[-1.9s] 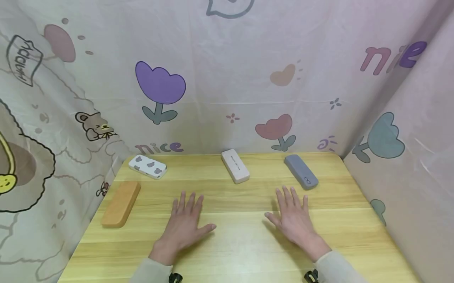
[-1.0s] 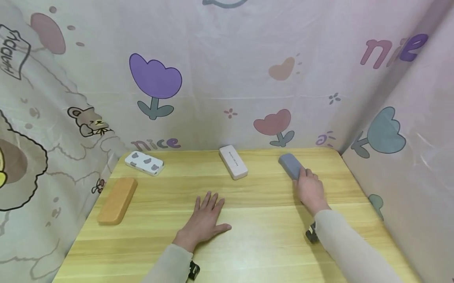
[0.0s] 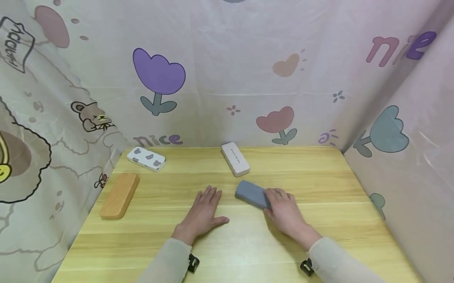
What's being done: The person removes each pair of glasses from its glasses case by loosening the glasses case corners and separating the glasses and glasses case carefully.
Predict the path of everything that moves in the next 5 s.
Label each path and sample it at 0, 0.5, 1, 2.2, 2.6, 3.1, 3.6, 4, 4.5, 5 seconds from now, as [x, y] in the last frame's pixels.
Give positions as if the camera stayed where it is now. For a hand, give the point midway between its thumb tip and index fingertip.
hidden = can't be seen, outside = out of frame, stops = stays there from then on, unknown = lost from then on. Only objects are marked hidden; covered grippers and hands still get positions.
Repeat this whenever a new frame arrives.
blue-gray glasses case: [255, 196] [236, 207] [233, 210] [233, 208] [233, 206] [233, 206] [234, 205] [234, 202] stops
left hand: [220, 206] [217, 207] [212, 213] [212, 212] [213, 210] [212, 210] [212, 209] stops
right hand: [262, 202] [242, 210] [239, 214] [239, 209] [240, 207] [239, 206] [240, 197] [244, 190] [247, 198] [230, 203]

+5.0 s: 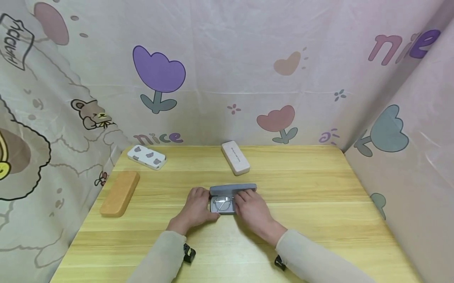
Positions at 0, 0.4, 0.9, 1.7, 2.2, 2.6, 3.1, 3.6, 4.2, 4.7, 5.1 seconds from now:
thin-framed clear glasses: [231, 204] [231, 203] [231, 203] [235, 199] [259, 196] [281, 188] [295, 181] [298, 177] [316, 173] [320, 176] [319, 177]
right hand: [230, 202] [230, 201] [233, 204] [237, 202] [259, 196] [283, 188] [296, 180] [301, 177] [318, 176] [323, 177] [322, 175]

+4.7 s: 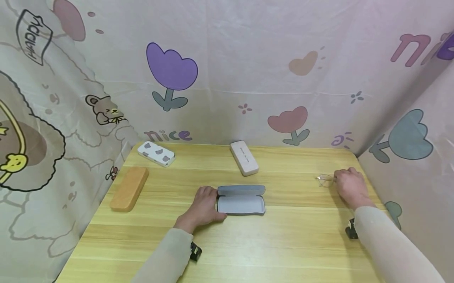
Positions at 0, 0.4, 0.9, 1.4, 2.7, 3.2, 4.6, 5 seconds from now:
right hand: [334, 181] [334, 179] [300, 174] [255, 186] [247, 196] [249, 196] [251, 201] [251, 201]

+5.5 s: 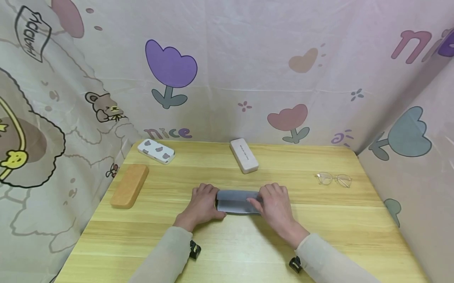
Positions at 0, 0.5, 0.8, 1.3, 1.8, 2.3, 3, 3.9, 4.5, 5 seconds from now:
blue-gray glasses case: [240, 202] [238, 201] [237, 199] [231, 194] [219, 186] [206, 171] [209, 157] stops
white glasses case with lettering: [244, 156] [244, 156] [244, 156] [244, 156] [244, 156] [244, 156] [243, 156] [250, 164] [255, 174] [255, 184]
left hand: [218, 205] [217, 205] [216, 200] [229, 205] [222, 202] [207, 182] [211, 165] [208, 164] [213, 175] [229, 180]
right hand: [250, 203] [251, 205] [250, 204] [244, 199] [244, 199] [247, 192] [239, 171] [249, 180] [255, 193] [256, 205]

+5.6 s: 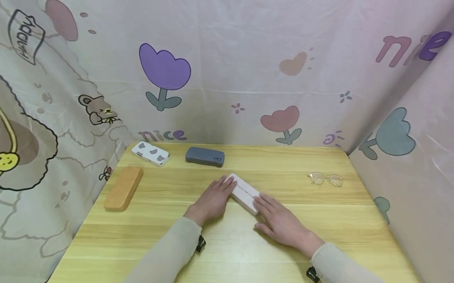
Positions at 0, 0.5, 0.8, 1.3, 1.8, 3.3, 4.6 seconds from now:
white glasses case with lettering: [245, 193] [242, 196] [239, 197] [234, 200] stops
left hand: [225, 191] [221, 201] [219, 206] [216, 209] [213, 202] stops
right hand: [251, 215] [251, 211] [247, 209] [243, 210] [243, 211] [235, 205] [237, 203]

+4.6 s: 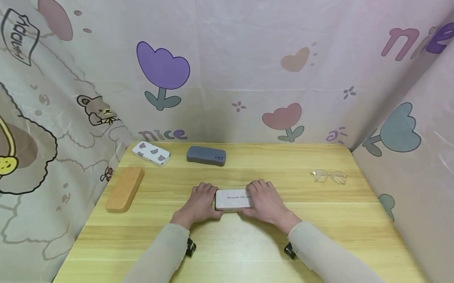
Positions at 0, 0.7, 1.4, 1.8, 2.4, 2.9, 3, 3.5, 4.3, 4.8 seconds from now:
right hand: [239, 203] [240, 202] [240, 202] [240, 199] [247, 188] [253, 188] [255, 190] [245, 200] [238, 201] [239, 203]

